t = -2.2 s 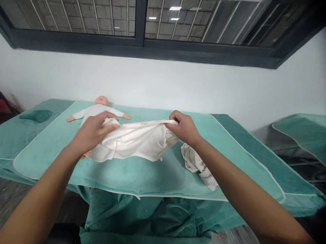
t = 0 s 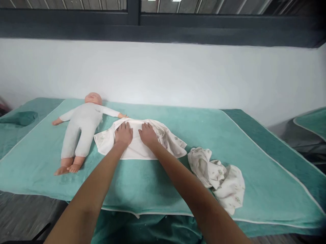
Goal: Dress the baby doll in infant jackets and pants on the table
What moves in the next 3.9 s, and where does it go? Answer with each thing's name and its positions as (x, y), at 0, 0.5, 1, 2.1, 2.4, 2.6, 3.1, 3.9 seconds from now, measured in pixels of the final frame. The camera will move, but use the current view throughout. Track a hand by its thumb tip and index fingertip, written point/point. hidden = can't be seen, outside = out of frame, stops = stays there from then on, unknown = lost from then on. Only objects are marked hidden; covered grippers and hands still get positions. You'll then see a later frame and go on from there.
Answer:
left hand: (131, 128)/(128, 122) (130, 129)/(127, 123) (134, 141)/(133, 133) (120, 152)/(117, 144) (120, 149)/(117, 142) (118, 150)/(117, 142) (124, 152)/(122, 142) (75, 154)/(81, 147)
right hand: (141, 129)/(142, 125) (144, 128)/(145, 122) (139, 136)/(137, 131) (164, 161)/(159, 150) (184, 144)/(185, 140) (179, 137)/(181, 140) (180, 136)/(177, 132) (119, 135)/(117, 131)

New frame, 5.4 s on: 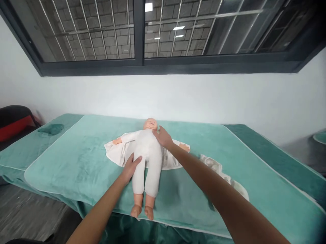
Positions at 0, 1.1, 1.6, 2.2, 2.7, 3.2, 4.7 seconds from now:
white printed infant jacket: (145, 150) hidden (153, 149) (149, 150) (154, 149) (152, 146) (148, 148)
right hand: (153, 130)/(156, 126) (128, 137)/(128, 133) (133, 137)/(132, 134) (161, 134)/(163, 135) (152, 137)/(153, 133) (165, 134)/(164, 134) (169, 132)/(171, 135)

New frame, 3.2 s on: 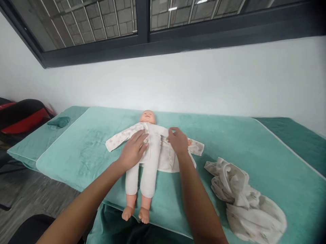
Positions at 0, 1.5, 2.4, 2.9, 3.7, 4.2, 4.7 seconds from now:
baby doll: (149, 145) (149, 145) (142, 143) (139, 138) (140, 147) stops
white printed infant jacket: (153, 146) (151, 146) (152, 143) (153, 141) (142, 142) stops
left hand: (150, 148)/(152, 139) (108, 146)/(111, 139) (164, 136)/(168, 132) (162, 131)/(164, 126) (141, 124)/(140, 127) stops
right hand: (172, 131)/(171, 130) (177, 128)/(180, 131) unknown

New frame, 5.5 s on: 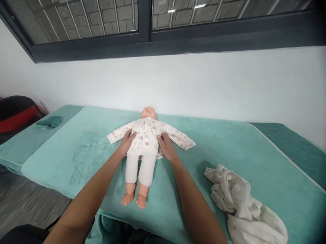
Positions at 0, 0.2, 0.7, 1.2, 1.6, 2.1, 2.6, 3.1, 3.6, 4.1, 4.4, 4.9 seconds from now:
white printed infant pants: (242, 206) (242, 206) (242, 206) (242, 206) (242, 206) (232, 203) (141, 150) (103, 175) outside (98, 211) (110, 206) (115, 196)
left hand: (136, 132)/(136, 130) (133, 132)/(135, 132) (115, 136)/(116, 133) (112, 136)/(113, 132) (109, 135)/(109, 133) (109, 137)/(111, 136) (117, 143)/(120, 140) (87, 138)/(100, 126) (57, 190)/(107, 157) (113, 161)/(118, 147) (130, 169)/(129, 168) (111, 164)/(121, 153)
right hand: (158, 136)/(158, 137) (159, 136)/(158, 135) (166, 143)/(166, 146) (177, 147)/(180, 141) (166, 194)/(167, 178) (219, 187)/(224, 195) (161, 141)/(166, 142) (127, 188)/(133, 187) (41, 197)/(38, 167) (118, 153)/(125, 152) (134, 154)/(136, 147) (142, 165)/(141, 154)

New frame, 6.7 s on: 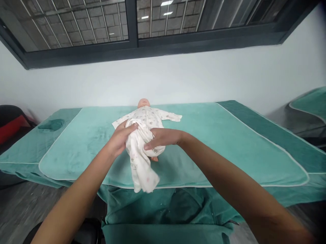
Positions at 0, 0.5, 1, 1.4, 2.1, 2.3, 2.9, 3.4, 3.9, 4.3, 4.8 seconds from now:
white printed infant pants: (141, 153) (147, 156) (150, 168) (154, 159) (156, 146) (155, 138) (154, 137) (151, 137) stops
left hand: (140, 123)/(141, 118) (148, 138)/(148, 135) (156, 157)/(158, 153) (161, 155)/(163, 147) (154, 127)/(154, 126) (153, 120)/(154, 118) (151, 124)/(149, 123) (148, 123)/(146, 125) (145, 119)/(143, 123) (150, 125)/(149, 125) (146, 122)/(146, 126)
right hand: (144, 147)/(142, 145) (153, 142)/(149, 141) (161, 154)/(159, 156) (164, 139)/(164, 141) unknown

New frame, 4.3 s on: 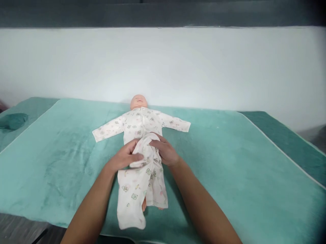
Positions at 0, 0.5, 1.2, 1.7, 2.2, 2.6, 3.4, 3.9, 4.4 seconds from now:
white printed infant pants: (141, 176) (141, 177) (146, 175) (147, 193) (147, 204) (146, 204) (146, 202) (148, 202) (136, 190)
left hand: (143, 154)/(143, 148) (137, 145)/(138, 148) (134, 148)/(136, 150) (136, 191)/(136, 179) (135, 220)/(134, 202) (129, 223)/(127, 209) (129, 215)/(133, 203) unknown
right hand: (148, 142)/(147, 142) (140, 167)/(136, 158) (139, 166)/(131, 153) (135, 173)/(135, 166) (135, 182)/(138, 170) (138, 187)/(139, 175) (136, 186)/(134, 177) (130, 189)/(145, 183) (135, 181)/(140, 179)

